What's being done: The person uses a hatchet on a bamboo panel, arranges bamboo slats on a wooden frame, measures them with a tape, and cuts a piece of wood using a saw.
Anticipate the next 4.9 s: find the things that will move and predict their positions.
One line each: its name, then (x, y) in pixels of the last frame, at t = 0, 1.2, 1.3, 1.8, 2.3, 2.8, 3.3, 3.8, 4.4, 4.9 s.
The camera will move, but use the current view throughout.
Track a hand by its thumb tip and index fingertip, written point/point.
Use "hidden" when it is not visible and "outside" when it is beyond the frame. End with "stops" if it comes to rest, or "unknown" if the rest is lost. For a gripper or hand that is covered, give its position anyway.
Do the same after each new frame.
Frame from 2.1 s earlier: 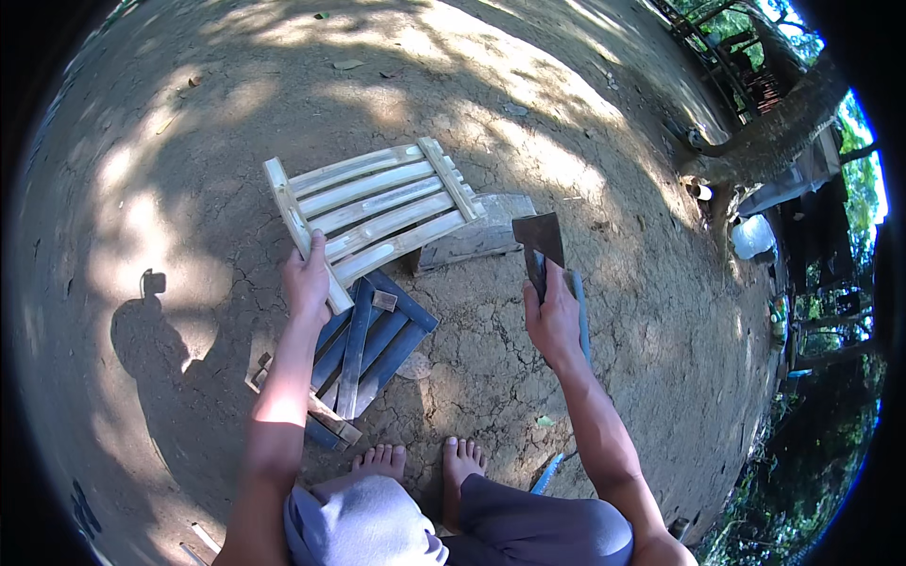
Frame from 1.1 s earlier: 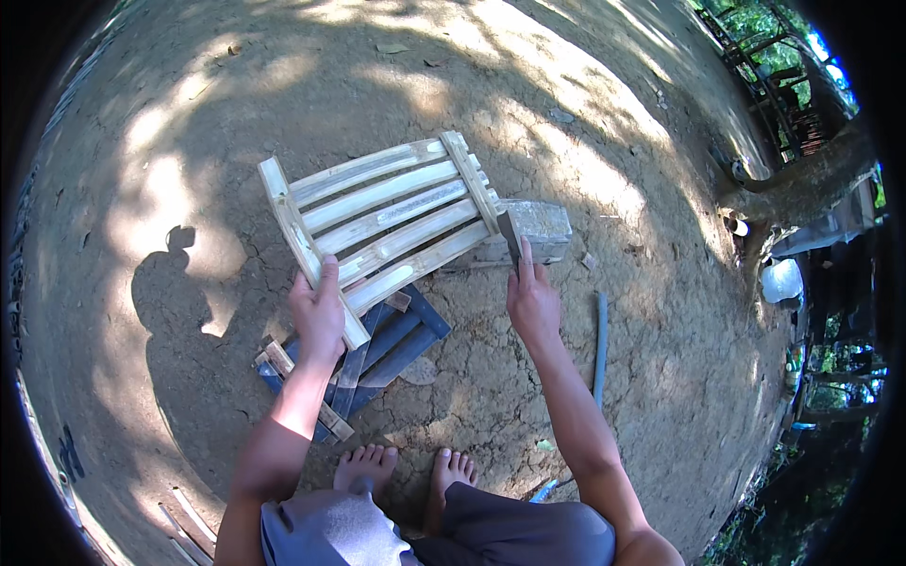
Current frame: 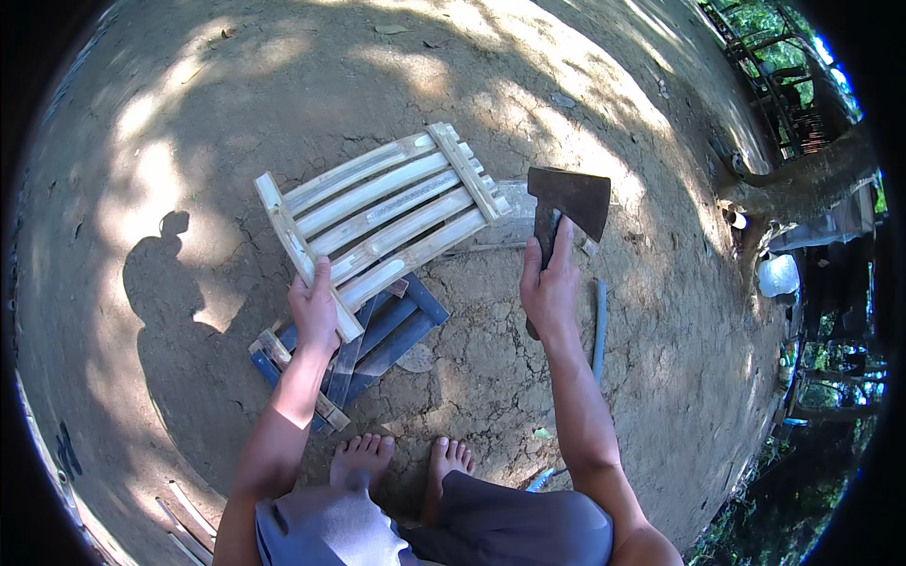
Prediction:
five-slat bamboo panel: (386, 218) (414, 221) (415, 220) (407, 210) (407, 214) (402, 235) (404, 232) (405, 238) (407, 238) (401, 259)
hatchet: (552, 233) (532, 225) (554, 222) (551, 231) (553, 218) (529, 213) (535, 224) (534, 206) (533, 222) (609, 171)
left hand: (322, 260)/(329, 256) (344, 241)/(352, 239) (342, 238)/(349, 236) (340, 239)/(344, 238) (332, 238)/(337, 240) (330, 261)/(339, 260) (334, 258)/(342, 258) (330, 261)/(338, 260) (328, 261)/(337, 261) (312, 272)/(323, 280)
right hand: (532, 245)/(563, 209) (529, 249)/(546, 226) (538, 235)/(563, 209) (530, 244)/(548, 224) (542, 231)/(559, 217) (531, 241)/(546, 196) (525, 244)/(547, 204) (527, 240)/(545, 202) (532, 238)/(546, 210) (576, 197)/(591, 180)

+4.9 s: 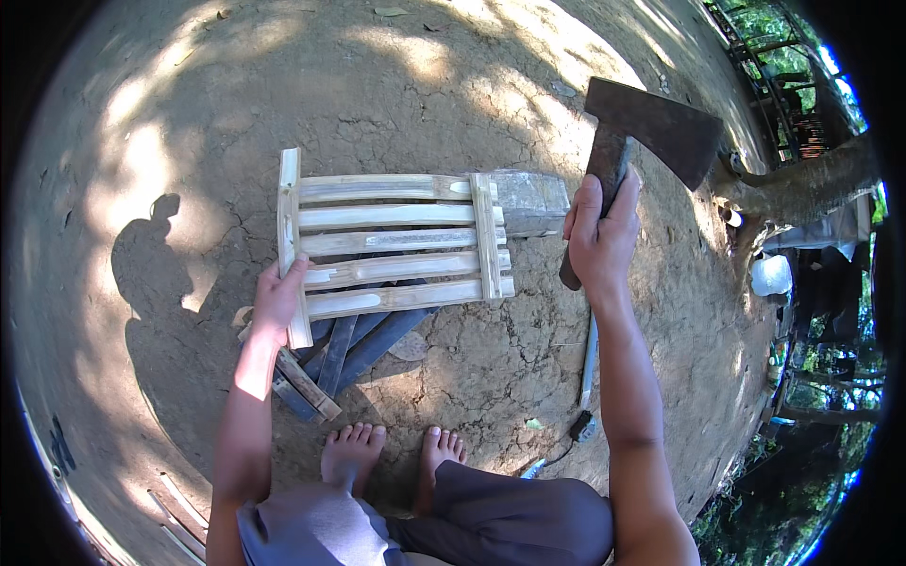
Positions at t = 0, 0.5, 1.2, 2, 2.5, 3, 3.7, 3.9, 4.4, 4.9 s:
five-slat bamboo panel: (392, 242) (392, 238) (400, 237) (397, 237) (387, 237) (397, 234) (506, 305) (493, 303) stops
hatchet: (612, 158) (525, 211) (536, 201) (511, 199) (555, 239) (555, 373) (541, 384) stops
long dark bamboo strip: (590, 354) (590, 354) (590, 354) (590, 354) (590, 354) (590, 354) (590, 354) (590, 354) (590, 354) (608, 348)
left hand: (301, 256)/(312, 264) (294, 240)/(306, 261) (305, 241)/(317, 259) (307, 241)/(318, 259) (268, 234)/(325, 248) (332, 248)/(329, 234) (466, 381)/(501, 371) (450, 382)/(480, 368) (464, 399)/(491, 377) (370, 357)/(388, 334)
right hand: (576, 183)/(591, 167) (524, 230)/(536, 208) (523, 229)/(540, 201) (518, 214)/(528, 195) (551, 247)/(554, 247) (546, 370)/(550, 370) (561, 366)/(544, 345) (516, 373)/(524, 347) (550, 438)/(556, 431) (572, 390)/(587, 376)

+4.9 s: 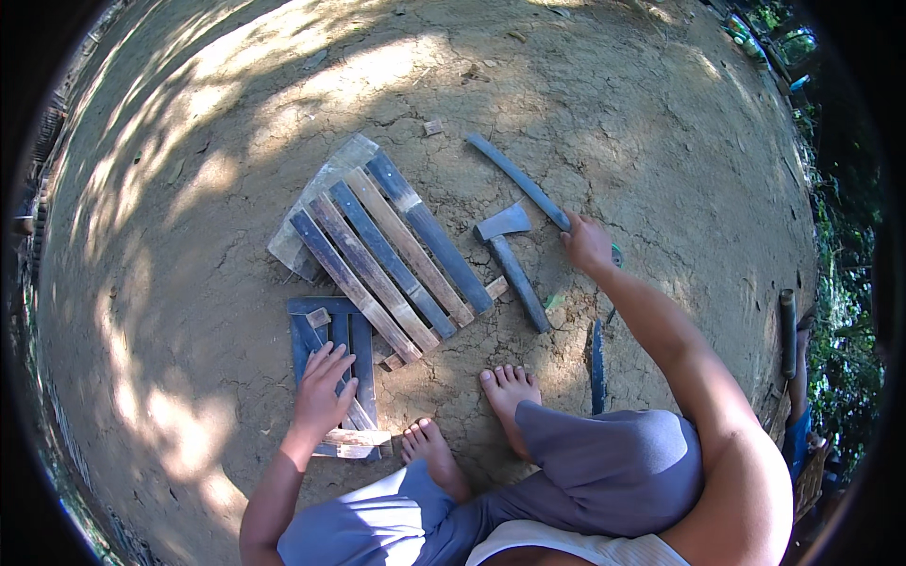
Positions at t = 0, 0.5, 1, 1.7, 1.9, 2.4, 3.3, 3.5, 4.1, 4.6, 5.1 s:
five-slat bamboo panel: (391, 259) (391, 259) (391, 259) (391, 259) (391, 259) (391, 259) (391, 259) (391, 259) (427, 298) (499, 346) (508, 362)
hatchet: (511, 265) (511, 265) (511, 265) (511, 265) (511, 265) (517, 261) (526, 255) (534, 237) (558, 209) stops
long dark bamboo strip: (525, 184) (506, 159) (346, 192) (357, 180) (354, 185) (352, 188) (353, 196) (352, 201) (382, 208) (470, 267) (464, 286)
left hand: (353, 385)/(350, 358) (338, 278)/(329, 270) (290, 246)/(266, 232) (297, 231)/(294, 219) (296, 231)/(291, 221) (300, 240)/(295, 228) (288, 257)/(285, 249) (286, 263)/(284, 254) (319, 261)/(317, 253) (425, 296)/(422, 292) (421, 325)/(418, 298)
right hand: (567, 237)/(568, 213) (556, 204)/(568, 192) (412, 173)/(409, 148) (416, 156)/(434, 133) (392, 173)/(400, 177) (385, 171)/(391, 198) (531, 277)/(521, 229) (549, 265)/(537, 219) (489, 290)/(488, 277) (560, 349)/(566, 346) (534, 273)/(522, 245)

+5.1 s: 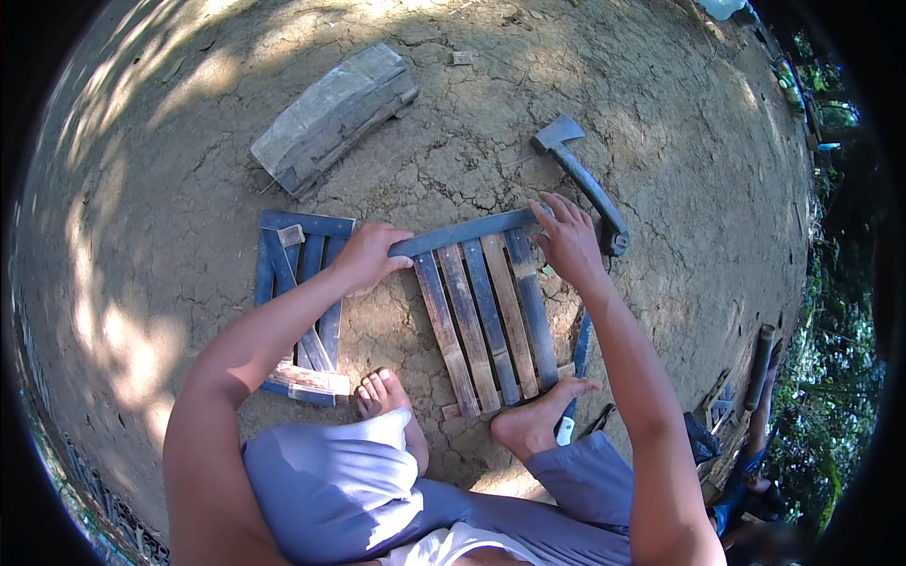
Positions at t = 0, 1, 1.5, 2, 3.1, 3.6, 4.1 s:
long dark bamboo strip: (471, 229) (470, 229) (491, 225) (529, 237) (517, 240) stops
left hand: (409, 264)/(411, 235) (417, 264)/(413, 238) (419, 247)/(418, 235) (442, 249)/(448, 221) (443, 258)/(445, 230) stops
right hand: (542, 236)/(537, 203) (535, 236)/(527, 211) (528, 287)/(540, 271) (551, 281)/(565, 263) (551, 257)/(548, 236) stops

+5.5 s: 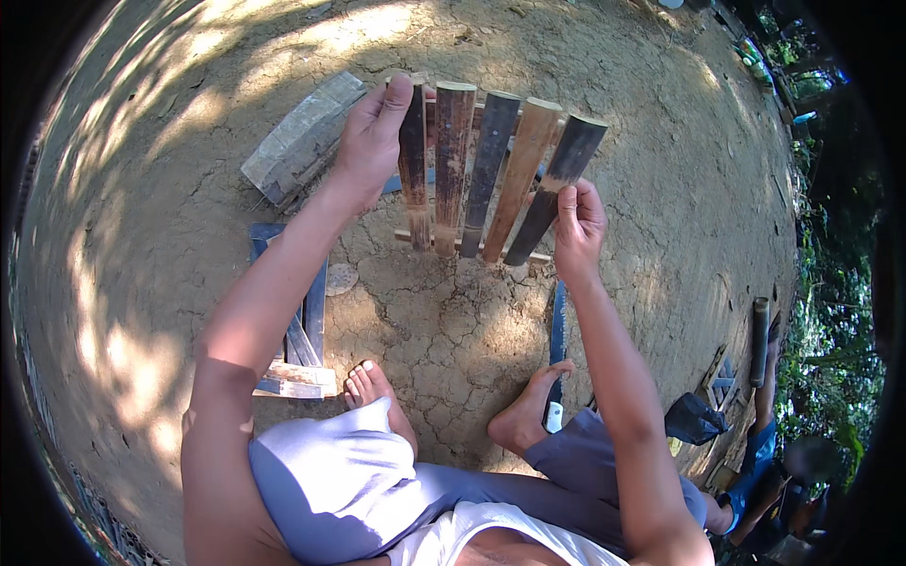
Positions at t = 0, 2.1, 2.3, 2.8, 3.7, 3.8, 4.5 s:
five-slat bamboo panel: (484, 173) (527, 172) (531, 169) (475, 252) (465, 253) (466, 255) (500, 282)
left hand: (397, 76)/(431, 102) (507, 151)/(478, 135) (491, 127)/(461, 122) (464, 166)/(447, 147) (420, 283)/(410, 270) (419, 285)/(410, 271) (753, 323)/(759, 299)
right hand: (568, 187)/(553, 180) (507, 152)/(524, 134) (514, 144)/(533, 105) (523, 232)/(525, 206) (513, 283)/(520, 259) (513, 288)/(520, 263) (593, 251)/(563, 266)

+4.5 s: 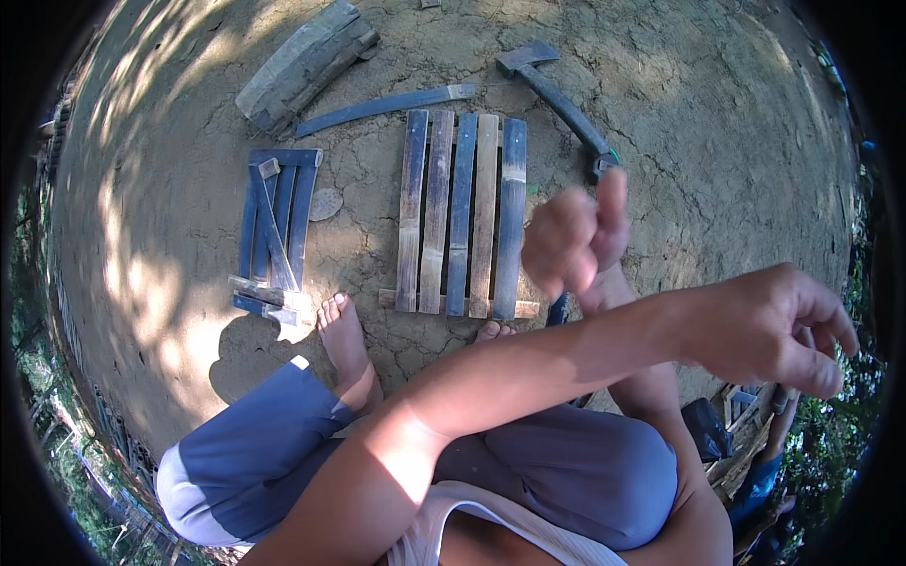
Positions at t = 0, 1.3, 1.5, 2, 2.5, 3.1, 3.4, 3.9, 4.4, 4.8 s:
five-slat bamboo panel: (460, 215) (435, 132) (422, 122) (421, 107) (424, 81) (408, 105) (411, 114) (412, 122) (429, 95) (422, 96)
left hand: (796, 365)/(813, 329) (324, 147)/(352, 154) (320, 146)/(356, 139) (402, 112)/(371, 79) (409, 121)/(384, 87) (391, 103)/(361, 94) (400, 78)/(366, 81) (423, 81)/(388, 75) (443, 53)/(411, 31) (444, 49)/(407, 31)
right hand: (595, 196)/(547, 206) (521, 175)/(527, 144) (521, 121)/(562, 33) (451, 91)/(457, 79) (454, 93)/(470, 75) (426, 102)/(442, 75) (431, 93)/(450, 63) (442, 92)/(449, 38) outside outside

